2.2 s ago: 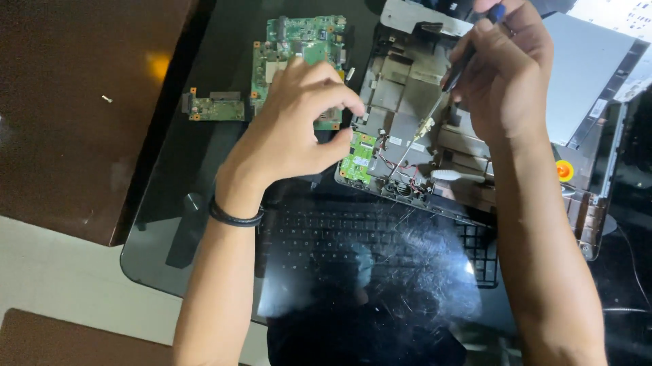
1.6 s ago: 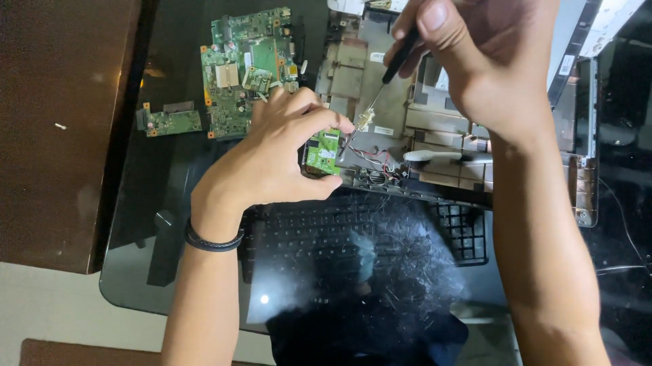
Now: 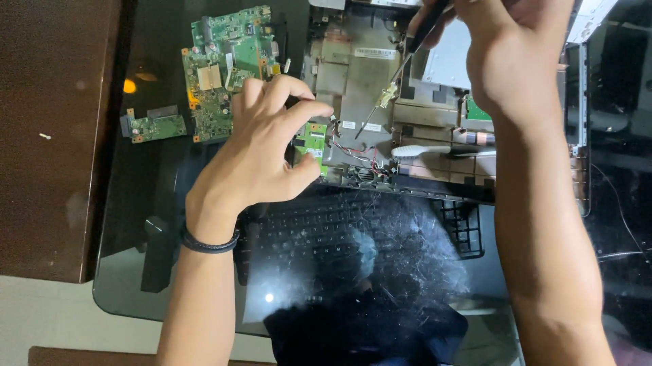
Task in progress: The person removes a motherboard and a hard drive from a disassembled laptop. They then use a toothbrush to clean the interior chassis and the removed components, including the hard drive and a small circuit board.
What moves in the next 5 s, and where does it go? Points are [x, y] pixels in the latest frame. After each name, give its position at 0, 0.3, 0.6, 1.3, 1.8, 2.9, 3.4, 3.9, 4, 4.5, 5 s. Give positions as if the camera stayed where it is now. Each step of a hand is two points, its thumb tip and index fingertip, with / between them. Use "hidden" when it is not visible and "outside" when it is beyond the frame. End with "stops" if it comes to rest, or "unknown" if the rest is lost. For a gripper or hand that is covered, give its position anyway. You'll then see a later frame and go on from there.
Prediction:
blue-capped screwdriver: hidden [403, 74] [396, 80] [388, 89] [386, 87] [387, 85] [418, 64] [580, 65] [593, 64] [480, 132] [506, 145]
small bright green circuit board: [312, 145] [316, 148] [315, 151] [329, 133] [270, 107] [264, 98] stops
black speaker bar with wires: [448, 187] [448, 187] [448, 187] [448, 187] [448, 187] [448, 187] [448, 187] [448, 187] [448, 187] [448, 187] [425, 190]
left hand: [306, 156]/[324, 122] [302, 152]/[322, 134] [317, 140]/[324, 134] [321, 113]/[332, 112] [252, 82]/[271, 88] [345, 96]/[352, 84] [387, 117]/[392, 106] [387, 159]/[400, 147] [368, 150]/[395, 142] [352, 115]/[373, 116] [361, 121]/[377, 124]

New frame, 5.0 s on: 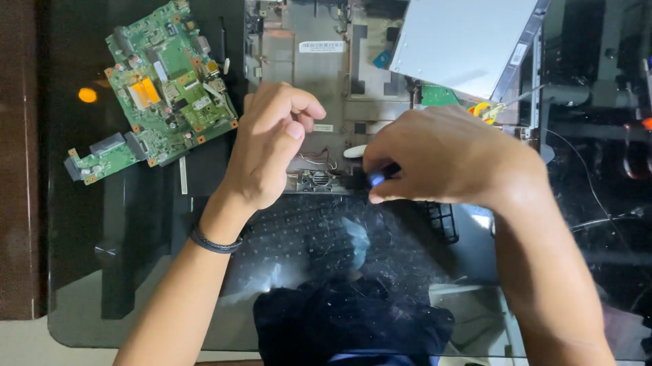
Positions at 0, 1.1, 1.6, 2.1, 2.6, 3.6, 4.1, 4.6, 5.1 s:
blue-capped screwdriver: [458, 132] [442, 150] [453, 122] [508, 92] [525, 67] [417, 60] [263, 79] [226, 102] [220, 103]
black speaker bar with wires: [387, 183] [387, 188] [386, 162] [393, 117] [407, 79] [356, 52] [230, 82] [204, 100] [180, 101]
left hand: [295, 124]/[320, 123] [305, 131]/[321, 132] [353, 166]/[350, 150] [328, 129]/[333, 120] [329, 128]/[289, 42] [355, 183]/[352, 152] [359, 200]/[355, 175] [362, 196]/[360, 186] [358, 192]/[347, 181]
right hand: [372, 202]/[387, 197] [371, 194]/[389, 191] [374, 185]/[382, 171] [419, 131]/[407, 104] [435, 99]/[422, 70] [356, 79]/[366, 54] [209, 90]/[223, 69] [187, 115]/[208, 92] [175, 115]/[188, 103]

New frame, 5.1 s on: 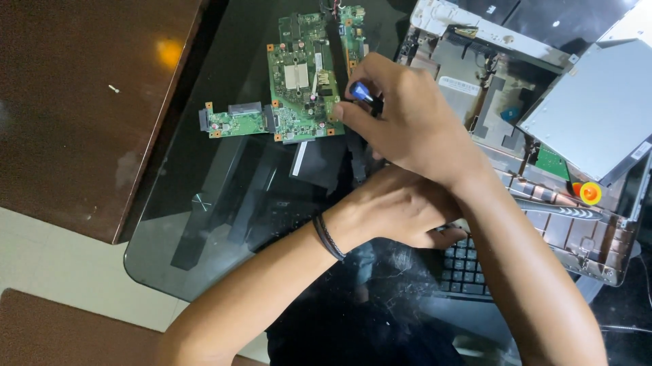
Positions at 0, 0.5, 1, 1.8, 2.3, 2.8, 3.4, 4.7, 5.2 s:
blue-capped screwdriver: [383, 110] [626, 117] outside outside outside outside outside outside outside
black speaker bar with wires: [344, 97] [362, 98] stops
left hand: [461, 226]/[447, 213] [459, 194]/[470, 196] [460, 181]/[488, 183] [449, 168]/[469, 163] stops
right hand: [338, 107]/[354, 101] [645, 84]/[626, 82] outside outside [546, 156]/outside [540, 152]/outside [533, 169]/[569, 161] [542, 169]/outside [567, 169]/[613, 104]

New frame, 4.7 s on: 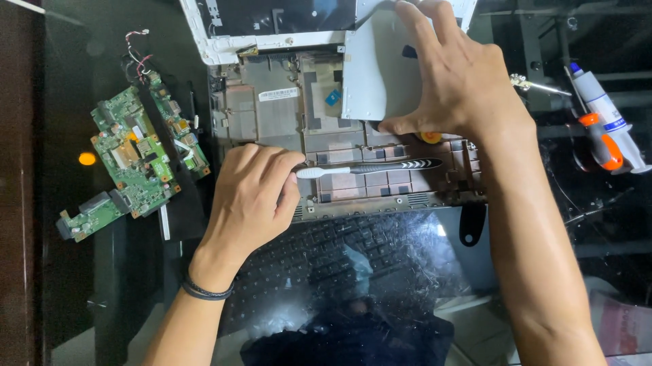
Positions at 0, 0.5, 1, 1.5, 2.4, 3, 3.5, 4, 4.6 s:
blue-capped screwdriver: [487, 73] [496, 71] [527, 60] [553, 41] [487, 44] [435, 78] [383, 169] [362, 223] [391, 214]
silver optical drive: [399, 66] [403, 66] [415, 34] [425, 18] [389, 62] [363, 120] [365, 232] [353, 279] [345, 279]
left hand: [287, 174]/[299, 162] [287, 173]/[297, 163] [288, 173]/[299, 164] [287, 172]/[299, 163] [297, 173]/[299, 139] [284, 175]/[290, 144] [264, 173]/[284, 160] [283, 194]/[282, 201] [284, 201]/[289, 204]
right hand: [387, 130]/[402, 2] [397, 123]/[396, 55] [423, 65]/[422, 53] [475, 23]/[493, 39] [429, 23]/[481, 57] [391, 72]/[378, 64] [350, 186]/[348, 189] [342, 244]/[349, 241] [357, 234]/[350, 238]

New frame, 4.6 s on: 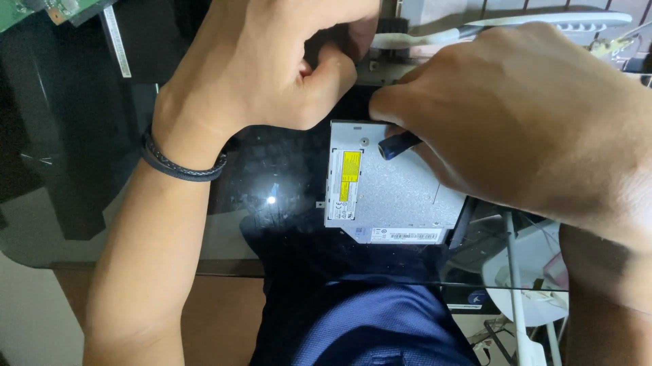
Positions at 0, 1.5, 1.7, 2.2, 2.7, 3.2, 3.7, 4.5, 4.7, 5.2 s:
blue-capped screwdriver: [499, 100] hidden hidden outside outside hidden outside outside outside outside
black and white toothbrush: [494, 28] [494, 28] [494, 28] [527, 22] outside outside outside stops
left hand: [330, 46]/[338, 53] [367, 30]/[327, 32] [376, 14]/outside [394, 40]/[405, 9] outside outside outside outside outside outside
right hand: [431, 123]/[413, 128] [448, 75]/[450, 60] [505, 17]/outside outside unknown

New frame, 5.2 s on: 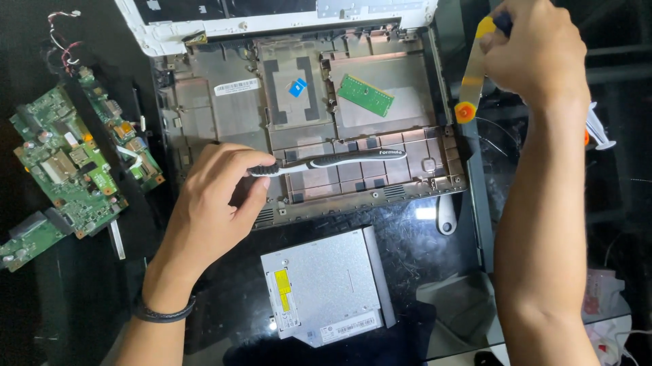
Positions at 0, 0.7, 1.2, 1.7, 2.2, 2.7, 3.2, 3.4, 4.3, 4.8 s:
blue-capped screwdriver: [514, 33] [477, 91] [480, 77] [375, 149] [390, 97] [379, 106] hidden hidden [374, 107] [374, 107]
black and white toothbrush: [329, 161] [327, 161] [322, 161] [312, 166] [312, 166] [329, 164] [310, 132] [299, 131] [331, 100] [323, 114]
yellow utility knife with orange knob: [475, 71] [432, 95] stops
green RAM module: [366, 96] [364, 96] [370, 89] [269, 168] [241, 163] [234, 162] [228, 161] [230, 160] [248, 119] [243, 123]
left hand: [264, 180]/[269, 162] [263, 182]/[269, 166] [264, 181]/[263, 163] [263, 186]/[244, 180] [228, 166]/[226, 166] [224, 163]/[220, 166] [220, 156]/[223, 157] [224, 155]/[227, 159] [239, 109]/[248, 110] [235, 112]/[245, 110]
right hand: [490, 43]/[497, 28] [372, 114]/[393, 85] [382, 109]/[396, 84] [291, 179]/[295, 148] [317, 119]/[323, 101] [331, 176]/[335, 160] [339, 137]/[315, 125] [322, 137]/[307, 125] [343, 99]/[337, 92] [337, 107]/[330, 104]

